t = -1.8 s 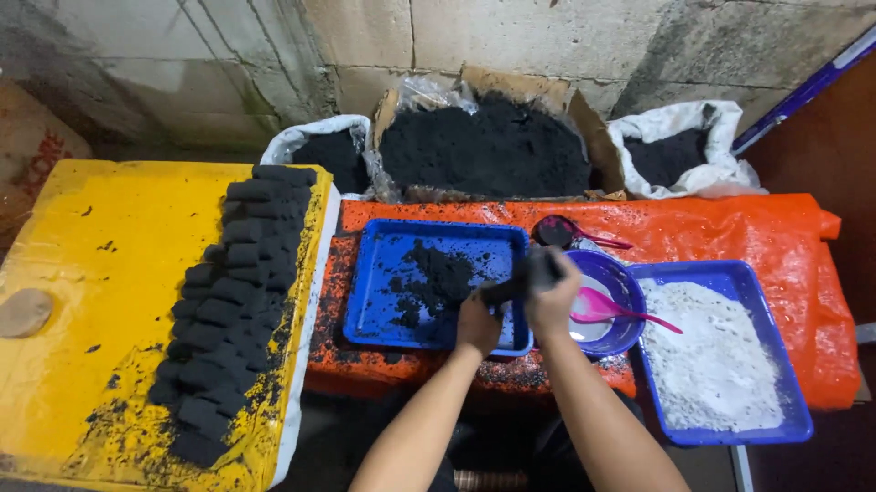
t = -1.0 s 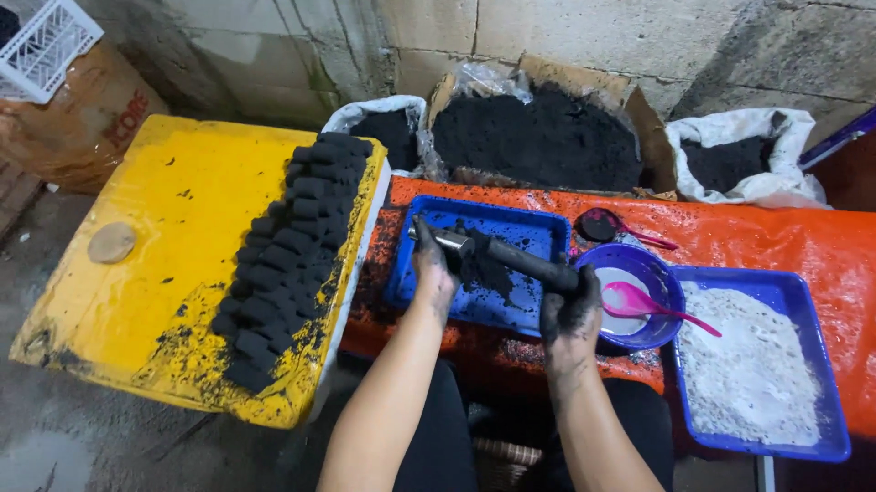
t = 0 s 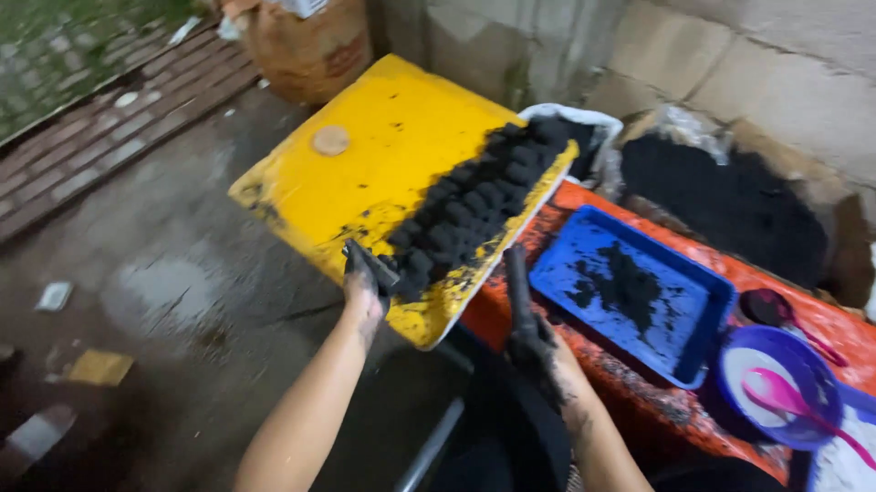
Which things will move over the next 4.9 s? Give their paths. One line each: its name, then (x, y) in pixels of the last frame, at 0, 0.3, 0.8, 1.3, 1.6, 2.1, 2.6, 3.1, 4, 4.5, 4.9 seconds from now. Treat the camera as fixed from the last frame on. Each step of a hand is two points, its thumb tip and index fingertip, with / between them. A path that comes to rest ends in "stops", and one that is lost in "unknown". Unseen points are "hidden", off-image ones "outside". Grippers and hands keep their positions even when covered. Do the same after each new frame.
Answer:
silver metal tube mold: (374, 267) (327, 263) (328, 239) (336, 238) (331, 238) (326, 230) (325, 229) (327, 222) (332, 232) (343, 232) (337, 239)
black plunger rod: (520, 298) (391, 310) (372, 291) (371, 289) (368, 291) (366, 288) (365, 287) (366, 282) (370, 291) (372, 296) (372, 300)
left hand: (357, 238)/(374, 252) (313, 244)/(329, 248) (334, 223)/(337, 238) (355, 233)/(349, 239) (352, 238)/(347, 241) (349, 235)/(345, 237) (346, 232)/(343, 234) (349, 229)/(341, 233) (352, 238)/(347, 238) (365, 241)/(357, 243) (362, 245)/(353, 247)
right hand: (513, 332)/(516, 321) (392, 347)/(401, 325) (378, 328)/(382, 317) (377, 326)/(381, 312) (374, 329)/(376, 314) (374, 325)/(376, 311) (377, 328)/(378, 307) (371, 322)/(374, 300) (374, 329)/(375, 319) stops

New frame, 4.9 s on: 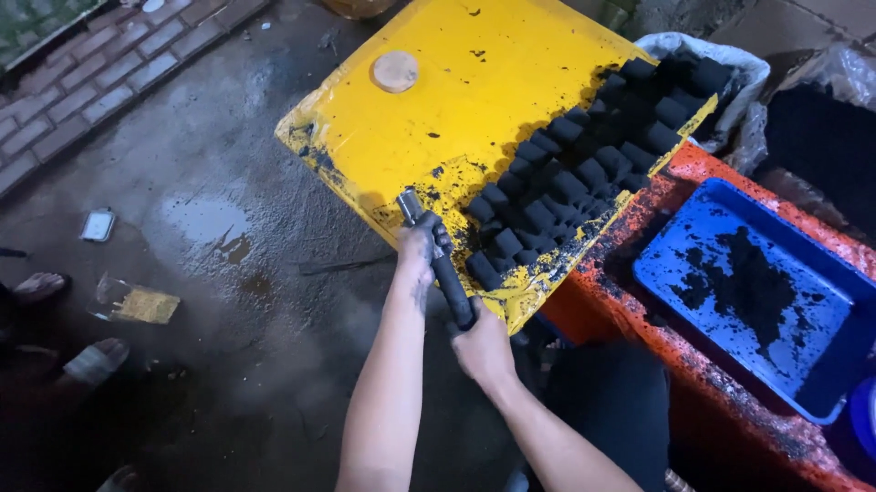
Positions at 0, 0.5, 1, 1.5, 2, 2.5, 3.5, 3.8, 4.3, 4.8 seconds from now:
silver metal tube mold: (412, 209) (412, 210) (414, 216) (413, 220) (416, 223) (419, 228) (433, 238) (427, 236) (429, 254) (441, 256)
black plunger rod: (453, 290) (455, 287) (451, 296) (453, 295) (454, 294) (456, 298) (443, 318) (446, 315) (450, 322) (456, 321)
left hand: (442, 220)/(432, 222) (441, 220)/(433, 221) (440, 225)/(434, 226) (441, 226)/(432, 231) (439, 232)/(432, 235) (442, 236)/(438, 239) (454, 259)/(453, 260) (456, 260)/(455, 261) (455, 274)/(438, 291) (457, 280)/(444, 292)
right hand: (452, 328)/(458, 309) (448, 325)/(452, 315) (447, 329)/(449, 325) (454, 326)/(455, 318) (452, 327)/(455, 320) (455, 331)/(461, 312) (430, 347)/(428, 332) (430, 350)/(432, 339) (429, 335)/(431, 326) (438, 337)/(435, 329)

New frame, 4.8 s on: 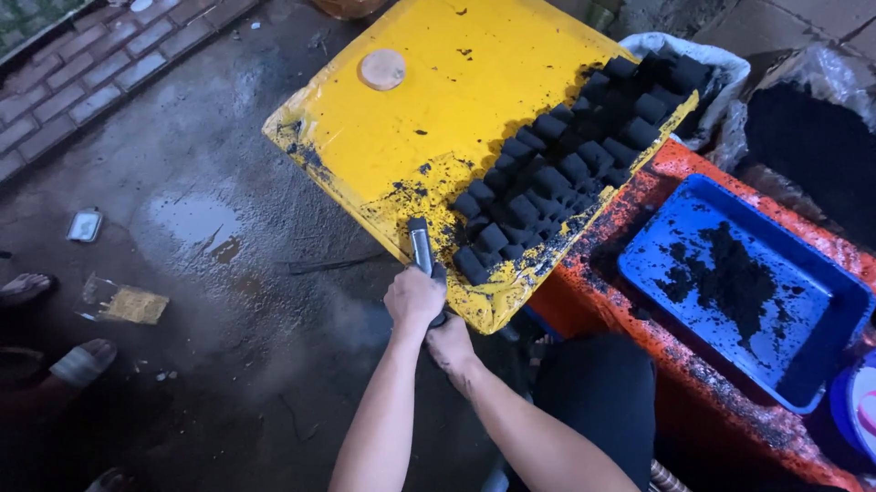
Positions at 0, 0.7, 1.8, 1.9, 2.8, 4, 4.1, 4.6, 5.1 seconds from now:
silver metal tube mold: (422, 250) (425, 259) (435, 282) (436, 283) (426, 261) (539, 261) (597, 255) (739, 306) (759, 306)
black plunger rod: (439, 316) hidden (441, 318) (440, 316) (436, 310) (551, 323) (608, 317) (773, 359) (780, 357)
left hand: (437, 273)/(425, 286) (446, 284)/(431, 301) (438, 245)/(414, 249) (440, 258)/(418, 263) (451, 285)/(444, 295) (574, 282)/(549, 282) (629, 285)/(604, 284) (765, 340)/(747, 340) (788, 352)/(764, 351)
right hand: (422, 331)/(419, 324) (428, 324)/(424, 326) (437, 324)/(429, 328) (437, 327)/(429, 328) (433, 317)/(426, 327) (539, 346)/(533, 337) (591, 343)/(588, 332) (760, 372)/(741, 368) (773, 376)/(753, 368)

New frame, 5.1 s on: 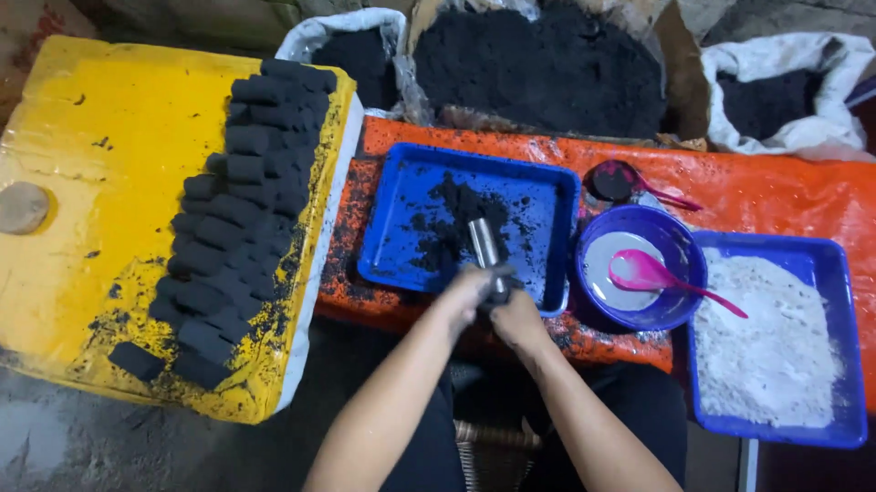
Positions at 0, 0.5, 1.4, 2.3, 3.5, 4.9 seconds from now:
silver metal tube mold: (485, 245) (482, 250) (459, 234) (449, 207) (416, 183) (411, 195)
black plunger rod: (498, 294) (514, 293) (510, 287) (478, 270) (463, 264) (540, 231)
left hand: (518, 275)/(511, 280) (473, 226)/(467, 228) (428, 206)/(424, 212) (463, 217)/(458, 228) (440, 196)/(432, 207) (433, 259)/(440, 207)
right hand: (494, 317)/(488, 313) (515, 315)/(516, 300) (532, 339)/(538, 319) (483, 318)/(481, 310) (480, 326)/(488, 307) (472, 253)/(495, 231)

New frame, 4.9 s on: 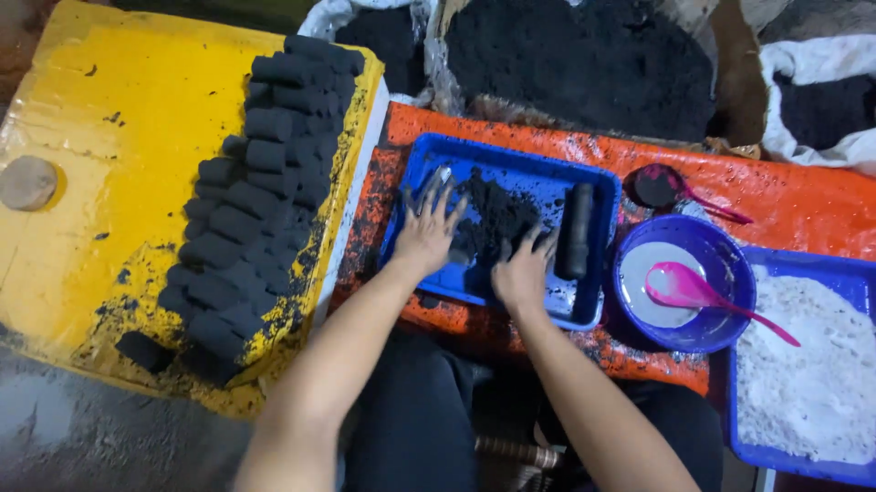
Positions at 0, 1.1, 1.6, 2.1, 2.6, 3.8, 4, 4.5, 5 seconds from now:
black cylindrical charcoal briquette: (145, 351) (145, 351) (145, 351) (149, 344) (161, 321) (162, 316) stops
left hand: (459, 255)/(471, 199) (243, 405)/(239, 367) (140, 400)/(52, 358) (147, 385)/(74, 331) (157, 357)/(82, 308) (154, 354)/(68, 305) (75, 337)/(30, 315) (67, 351)/(96, 348) (84, 340)/(108, 341)
right hand: (505, 252)/(531, 229) (509, 324)/(506, 295) (522, 338)/(519, 309) stops

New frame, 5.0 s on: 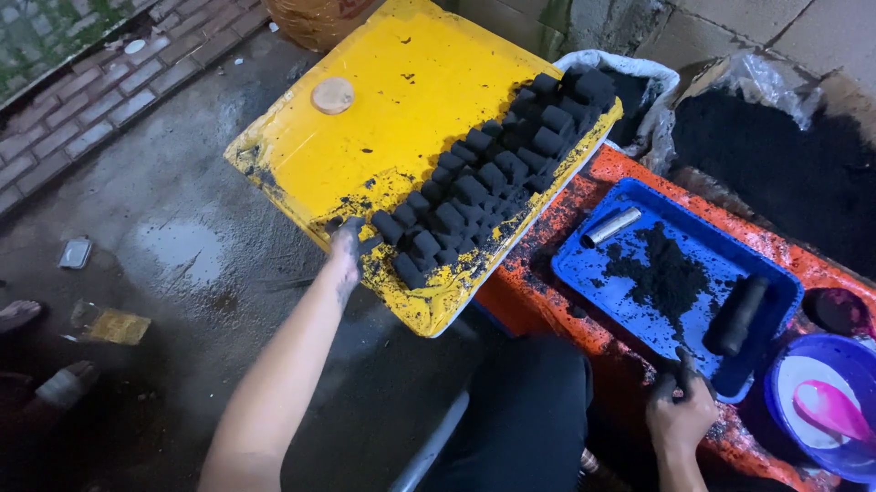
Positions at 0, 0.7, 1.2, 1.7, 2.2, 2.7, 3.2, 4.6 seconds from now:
left hand: (356, 215)/(351, 226) (639, 337)/(636, 290) (676, 294)/(669, 233) (685, 295)/(682, 245) (650, 274)/(665, 263) (680, 298)/(681, 246) (656, 284)/(667, 254) (673, 297)/(677, 245)
right hand: (673, 376)/(679, 349) (694, 315)/(717, 311) (714, 257)/(732, 256) (699, 256)/(695, 241) (674, 299)/(670, 260) (690, 287)/(694, 264) (674, 270)/(682, 251) (688, 282)/(700, 252)

